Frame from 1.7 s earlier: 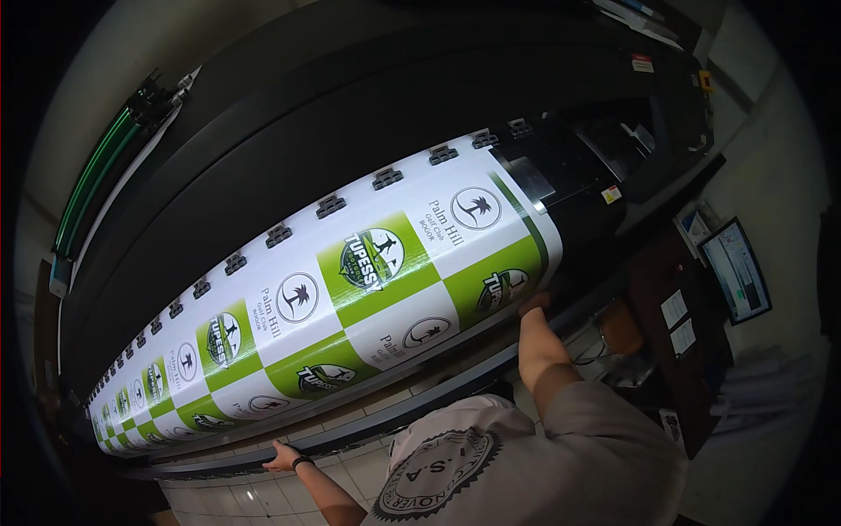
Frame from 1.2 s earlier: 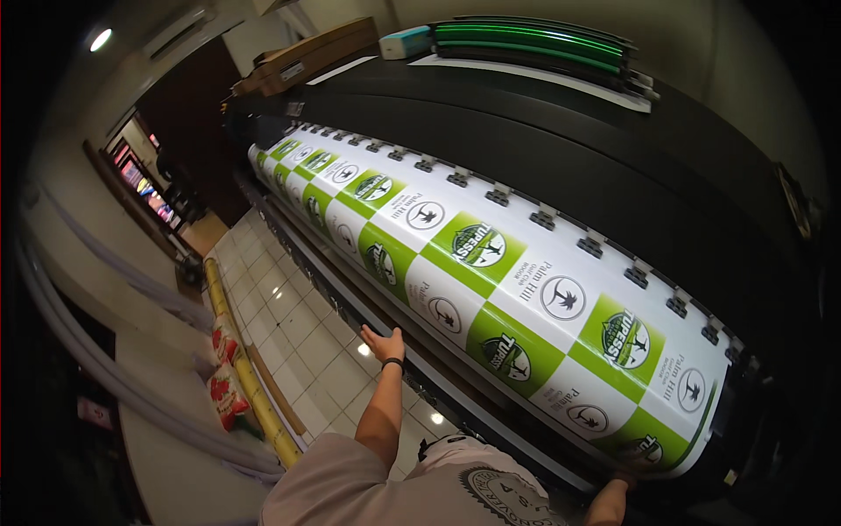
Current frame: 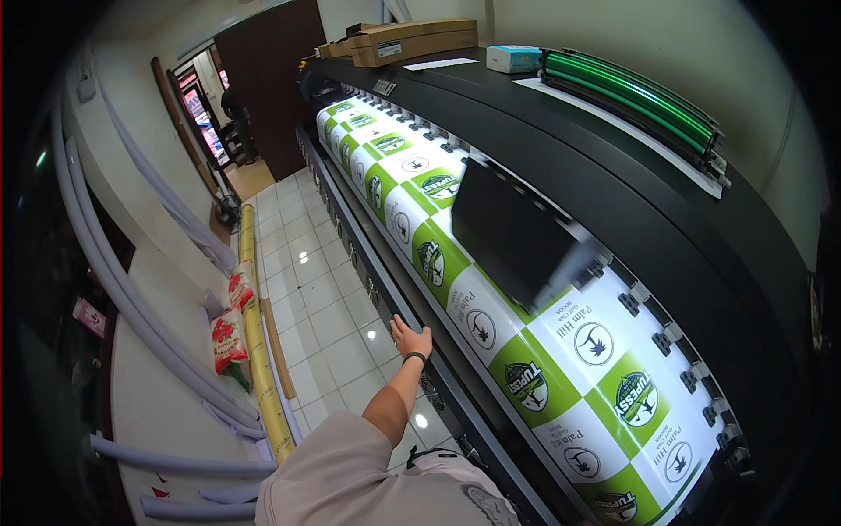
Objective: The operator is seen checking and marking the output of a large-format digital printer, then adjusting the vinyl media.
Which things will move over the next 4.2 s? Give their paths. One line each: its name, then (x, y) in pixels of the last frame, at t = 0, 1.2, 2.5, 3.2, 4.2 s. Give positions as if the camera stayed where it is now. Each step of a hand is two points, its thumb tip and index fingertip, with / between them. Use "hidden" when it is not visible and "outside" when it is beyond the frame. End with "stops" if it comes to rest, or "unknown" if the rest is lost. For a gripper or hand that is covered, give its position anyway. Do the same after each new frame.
printed vinyl banner with green and white logos: (447, 250) (447, 250) (447, 250) (447, 250) (344, 128)
left hand: (426, 328)/(393, 315) (310, 278)/(308, 275) (319, 124)/(327, 112) (319, 131)/(324, 120) (317, 138)/(323, 135)
right hand: (588, 475)/(589, 478) (413, 289)/(400, 286) (314, 149)/(315, 154) (318, 147)/(321, 152) (322, 147)/(325, 157)

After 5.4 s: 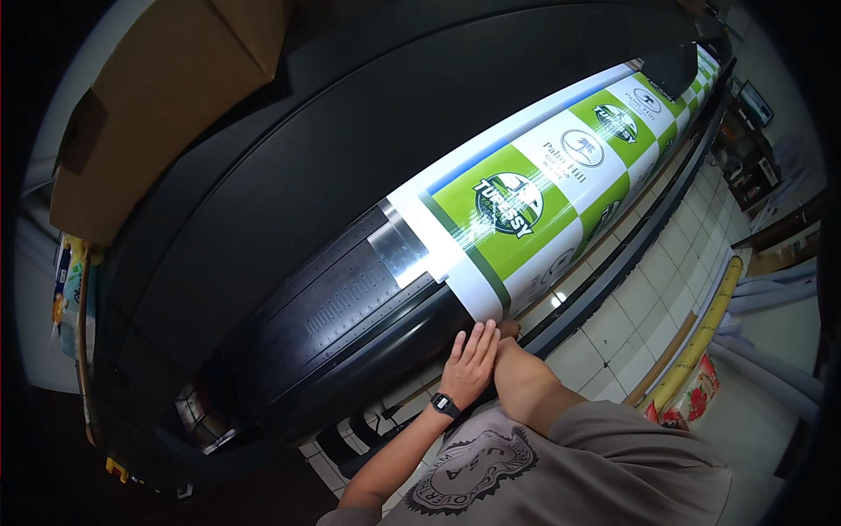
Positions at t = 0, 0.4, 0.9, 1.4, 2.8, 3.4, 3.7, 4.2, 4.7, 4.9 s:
printed vinyl banner with green and white logos: (578, 178) (582, 171) (582, 173) (575, 171) (644, 187) stops
left hand: (489, 356)/(494, 331) (488, 340)/(485, 307) (479, 336)/(465, 301) (431, 264)/(412, 230) (450, 317)/(433, 286) (486, 367)/(474, 345) stops
right hand: (485, 339)/(496, 337) (483, 343)/(493, 340) (487, 339)/(495, 336) (486, 338)/(492, 333) (590, 278)/(599, 267) (573, 300)/(589, 278) unknown

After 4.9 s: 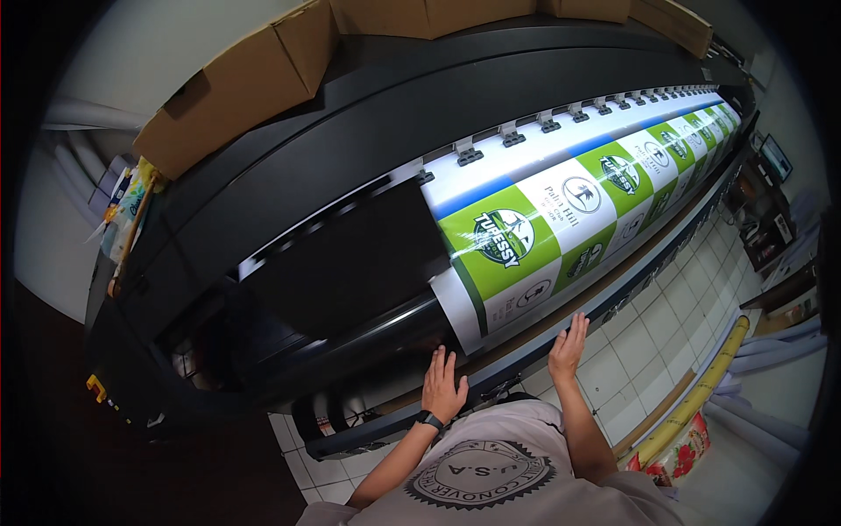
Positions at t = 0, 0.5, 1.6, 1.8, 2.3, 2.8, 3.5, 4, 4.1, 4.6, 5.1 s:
printed vinyl banner with green and white logos: (598, 204) (594, 225) (605, 192) (607, 189) (595, 192) (617, 187) (620, 185) (605, 190) (601, 191) (580, 177) (580, 177)
left hand: (464, 378)/(452, 353) (469, 363)/(453, 354) (469, 356)/(462, 366) (470, 354)/(464, 360) (470, 358)/(465, 362) (464, 356)/(459, 363) (463, 357)/(457, 362) (445, 368)/(438, 370) (443, 372)/(435, 374) (623, 296)/(612, 280) (713, 220)/(711, 204)
right hand: (563, 333)/(577, 314) (554, 439)/(555, 440) (567, 425)/(565, 427) (563, 433)/(561, 436) (562, 436)/(561, 439) (555, 432)/(554, 434) (555, 434)/(556, 435) (598, 403)/(593, 402) (620, 377)/(616, 377) (686, 277)/(684, 277) (704, 385)/(699, 387)

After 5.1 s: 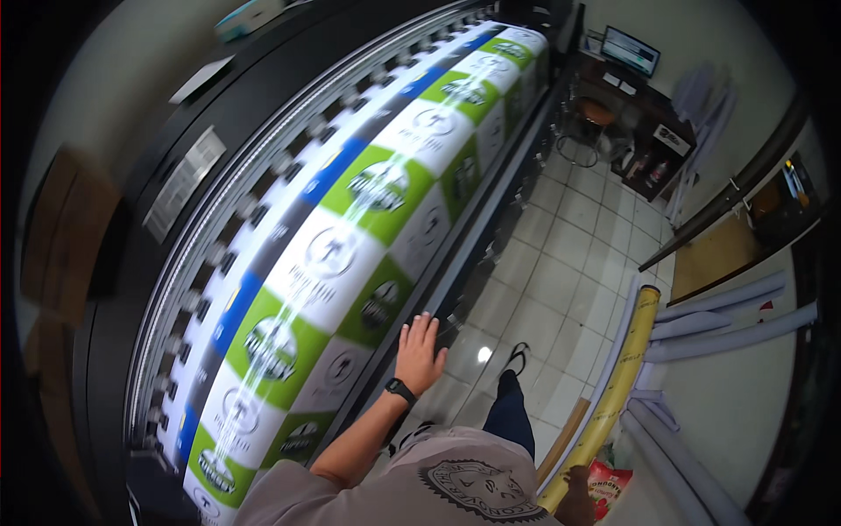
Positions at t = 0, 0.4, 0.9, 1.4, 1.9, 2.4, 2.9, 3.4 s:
printed vinyl banner with green and white logos: (348, 237) (348, 237) (348, 237) (348, 237) (454, 145) (463, 129) (458, 121) (481, 101)
left hand: (445, 351)/(434, 321) (513, 233)/(496, 207) (558, 136)/(542, 119) (562, 89)/(550, 91) (552, 79)/(552, 88) (546, 76)/(547, 85) stops
right hand: (574, 460)/(569, 461) (606, 346)/(604, 347) (576, 101)/(577, 95) (552, 93)/(546, 97) (550, 114)/(541, 118) (562, 114)/(557, 119) (548, 105)/(542, 110) (551, 94)/(545, 98)

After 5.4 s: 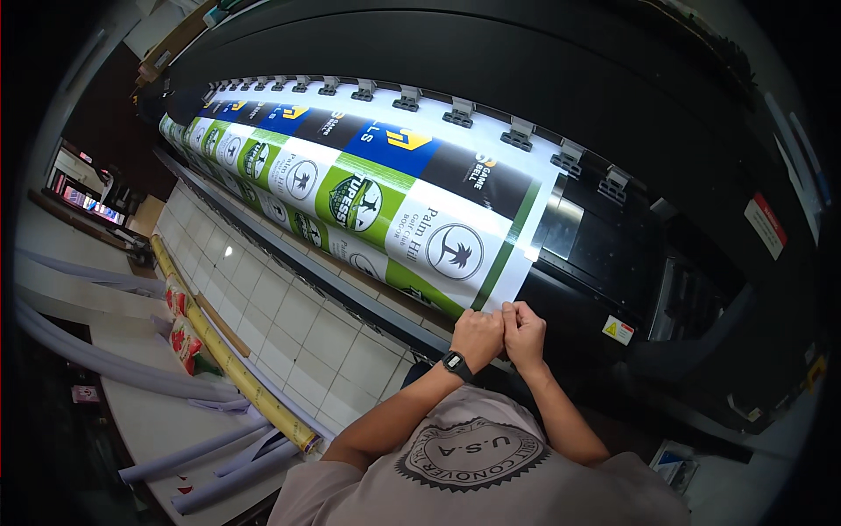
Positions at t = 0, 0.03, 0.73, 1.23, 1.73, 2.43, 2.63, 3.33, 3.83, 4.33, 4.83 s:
left hand: (498, 327)/(493, 328) (498, 327)/(493, 329) (518, 332)/(515, 294) (536, 336)/(530, 289) (543, 342)/(532, 293) (484, 362)/(476, 327) (467, 353)/(452, 322) (467, 361)/(457, 326) (459, 364)/(450, 330) (463, 371)/(465, 347) (491, 381)/(503, 359)
right hand: (507, 304)/(507, 318) (508, 307)/(507, 320) (517, 298)/(516, 279) (534, 185)/(545, 169) (530, 177)/(546, 171) (599, 295)/(614, 279) (605, 319)/(619, 303) (605, 319)/(620, 303) (587, 376)/(618, 361) (493, 429)/(490, 422) (572, 393)/(574, 388)

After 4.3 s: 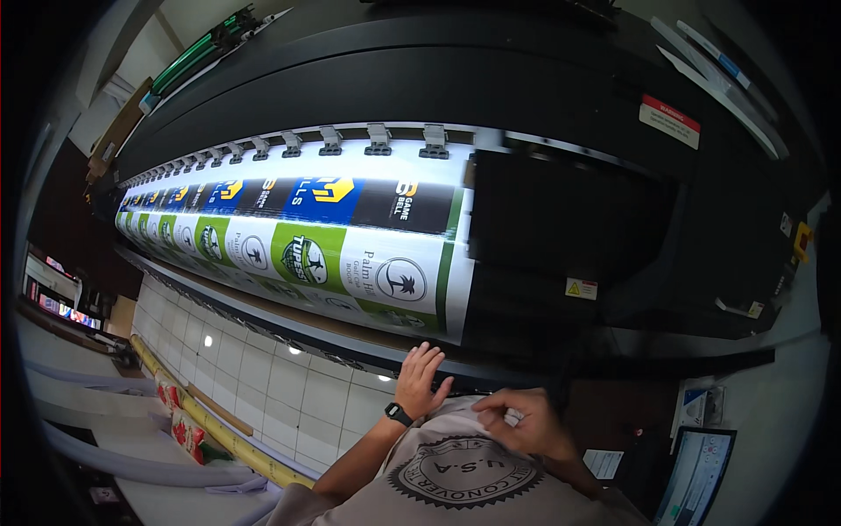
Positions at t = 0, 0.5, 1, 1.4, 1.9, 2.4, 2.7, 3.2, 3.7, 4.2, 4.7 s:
left hand: (448, 378)/(441, 354) (477, 379)/(480, 354) (537, 391)/(559, 377) (531, 382)/(549, 368) (524, 382)/(541, 366) (531, 392)/(554, 376) (535, 401)/(550, 367) (341, 425)/(321, 402) (320, 464)/(320, 466) (239, 408)/(246, 413) (216, 401)/(224, 409)
right hand: (483, 415)/(479, 409) (549, 355)/(550, 351) (625, 517)/(627, 523) outside outside outside (633, 489)/(641, 492) (420, 391)/(420, 382) (288, 392)/(310, 391) (194, 346)/(200, 342) (132, 340)/(140, 336)

